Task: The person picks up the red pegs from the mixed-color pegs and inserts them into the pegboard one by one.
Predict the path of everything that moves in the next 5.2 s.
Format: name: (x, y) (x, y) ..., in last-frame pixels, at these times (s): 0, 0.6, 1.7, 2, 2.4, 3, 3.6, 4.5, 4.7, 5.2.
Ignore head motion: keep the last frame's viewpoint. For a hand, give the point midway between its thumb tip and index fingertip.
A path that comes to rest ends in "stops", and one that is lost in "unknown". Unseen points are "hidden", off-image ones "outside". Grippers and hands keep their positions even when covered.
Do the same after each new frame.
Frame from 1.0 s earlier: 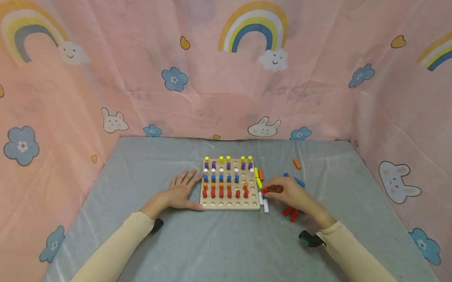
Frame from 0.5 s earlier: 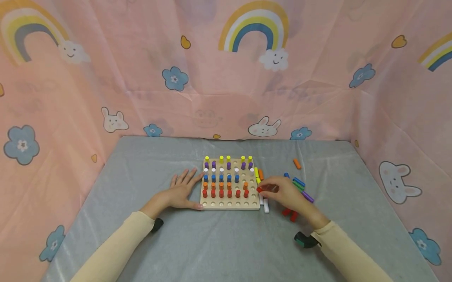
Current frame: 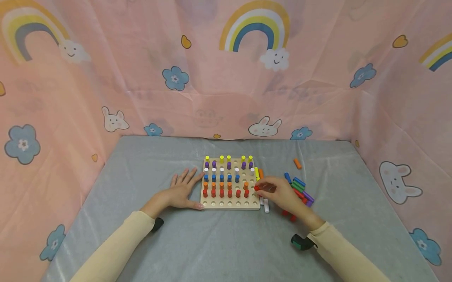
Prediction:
red peg: hidden hidden hidden hidden (283, 193) (283, 190) (276, 188) (273, 187) (271, 184) (264, 180)
right hand: (262, 189) (261, 190) (260, 192) (262, 189) (276, 178) (287, 180) (281, 187) (278, 188) (276, 185) (269, 180)

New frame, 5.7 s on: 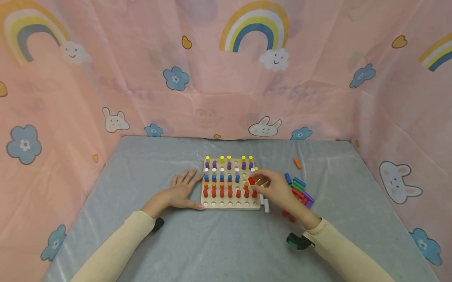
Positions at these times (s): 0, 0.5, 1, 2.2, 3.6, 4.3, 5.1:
red peg: (252, 181) (234, 186) (220, 192) (206, 199) stops
right hand: (257, 181) (239, 188) (224, 192) (211, 199) (212, 199) (231, 189) (264, 185)

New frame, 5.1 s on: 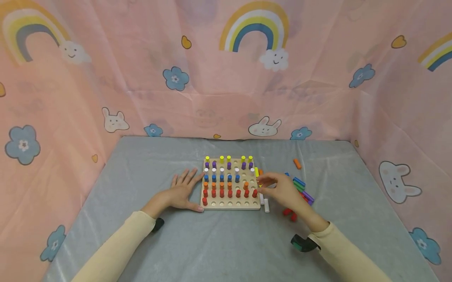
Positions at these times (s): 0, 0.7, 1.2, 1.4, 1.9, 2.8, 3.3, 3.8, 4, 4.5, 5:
red peg: (289, 191) (289, 191) (287, 189) (286, 189) (282, 192) (281, 193) (279, 193) (275, 188) (272, 187) (263, 189) (251, 190)
right hand: (263, 184) (287, 182) (292, 185) (291, 187) (287, 193) (286, 194) (284, 192) (280, 188) (277, 187) (268, 189) (256, 191)

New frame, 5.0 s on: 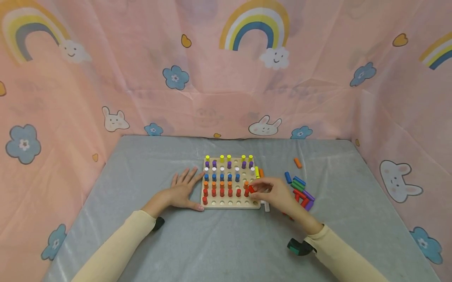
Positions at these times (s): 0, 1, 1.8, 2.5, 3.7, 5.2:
red peg: (251, 190) (228, 194) (218, 196) (215, 198) stops
right hand: (256, 190) (232, 195) (222, 197) (219, 198) (218, 199) (255, 187)

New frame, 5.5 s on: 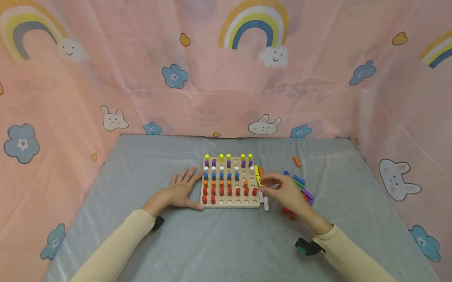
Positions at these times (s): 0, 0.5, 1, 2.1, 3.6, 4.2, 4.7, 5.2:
red peg: (298, 193) (298, 193) (298, 193) (293, 195) (286, 190) (268, 189) (254, 191) (241, 192)
right hand: (266, 185) (284, 183) (299, 185) (299, 193) (291, 189) (272, 189) (258, 192) (246, 194)

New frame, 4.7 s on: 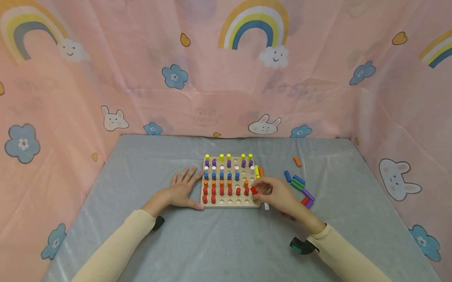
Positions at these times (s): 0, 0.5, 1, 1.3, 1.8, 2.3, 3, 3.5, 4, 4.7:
red peg: (254, 191) (241, 192) (232, 194) (228, 195) (224, 196) (222, 196) stops
right hand: (258, 192) (247, 193) (237, 195) (232, 195) (228, 196) (227, 197) (227, 198) (228, 197) (241, 187) (268, 186)

